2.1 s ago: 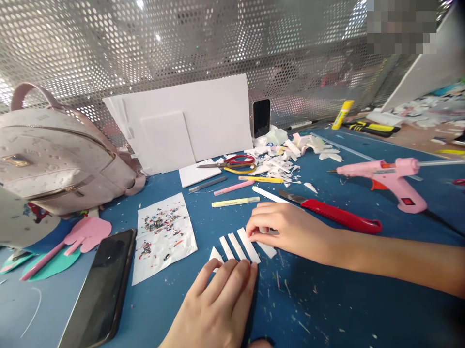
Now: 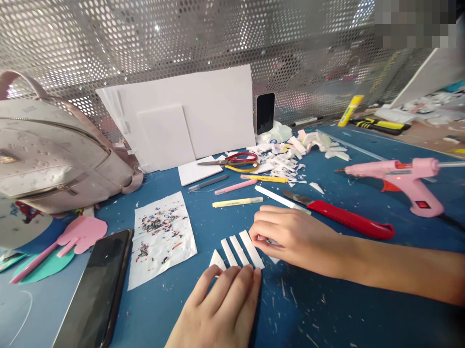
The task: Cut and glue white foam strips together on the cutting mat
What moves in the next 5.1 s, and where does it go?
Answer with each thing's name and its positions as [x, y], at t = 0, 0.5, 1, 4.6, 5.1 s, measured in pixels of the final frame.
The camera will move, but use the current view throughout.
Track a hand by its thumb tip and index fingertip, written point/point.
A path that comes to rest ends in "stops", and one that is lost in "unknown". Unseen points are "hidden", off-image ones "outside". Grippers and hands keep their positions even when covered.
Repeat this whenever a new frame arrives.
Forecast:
right hand: [252, 236]/[261, 246] [253, 238]/[262, 247] [252, 238]/[261, 247] [283, 245]/[280, 241] [280, 239]/[280, 240]

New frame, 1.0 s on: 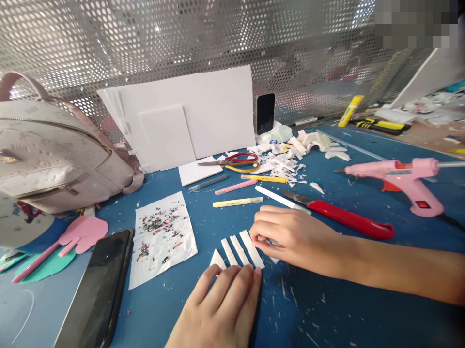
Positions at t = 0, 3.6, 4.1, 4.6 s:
white foam strip: [273, 258] [273, 258] [273, 258] [264, 246]
right hand: [253, 238]/[262, 247] [283, 244]/[281, 241] [280, 238]/[280, 240] [282, 237]/[279, 241]

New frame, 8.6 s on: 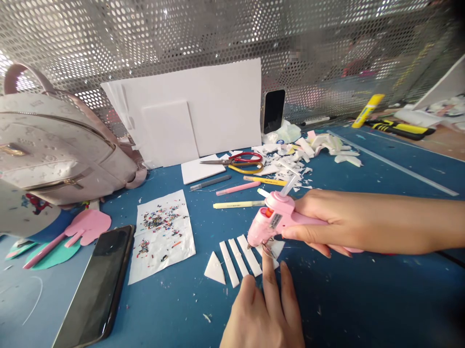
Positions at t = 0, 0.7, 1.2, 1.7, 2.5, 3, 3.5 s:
left hand: [325, 337]/[283, 265] [332, 347]/[283, 268] outside/[283, 266] outside/[283, 266] outside/[283, 266] outside/[282, 266] [332, 346]/[283, 266]
right hand: [278, 229]/[319, 248] [280, 233]/[350, 263] [278, 231]/[322, 253] [283, 226]/[329, 251] [275, 236]/[316, 256] [277, 234]/[314, 245] [277, 235]/[315, 246]

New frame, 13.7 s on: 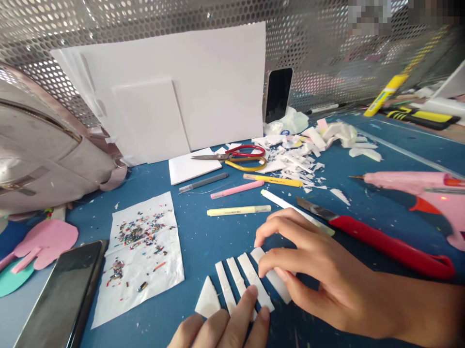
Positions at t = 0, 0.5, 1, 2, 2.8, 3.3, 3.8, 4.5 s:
white foam strip: [272, 276] [274, 276] [282, 288] [278, 296] stops
right hand: [282, 265]/[269, 279] [287, 270]/[274, 285] [296, 286]/[268, 293] outside outside outside outside outside

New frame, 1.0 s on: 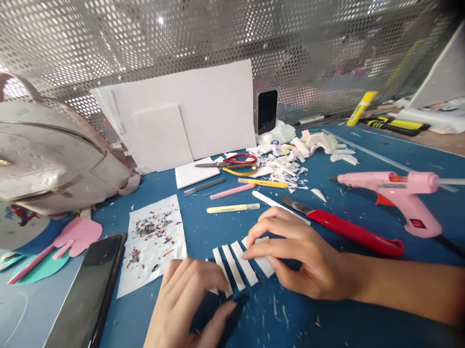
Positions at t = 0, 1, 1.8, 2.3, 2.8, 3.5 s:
left hand: [223, 285]/[224, 285] [224, 294]/[239, 303] [218, 293]/[223, 308] [225, 295]/[239, 307] [232, 312]/[255, 325] outside
right hand: [268, 255]/[248, 260] [278, 317]/[247, 314] [278, 330]/[250, 330] [277, 340]/[246, 330] [275, 333]/[244, 326] outside

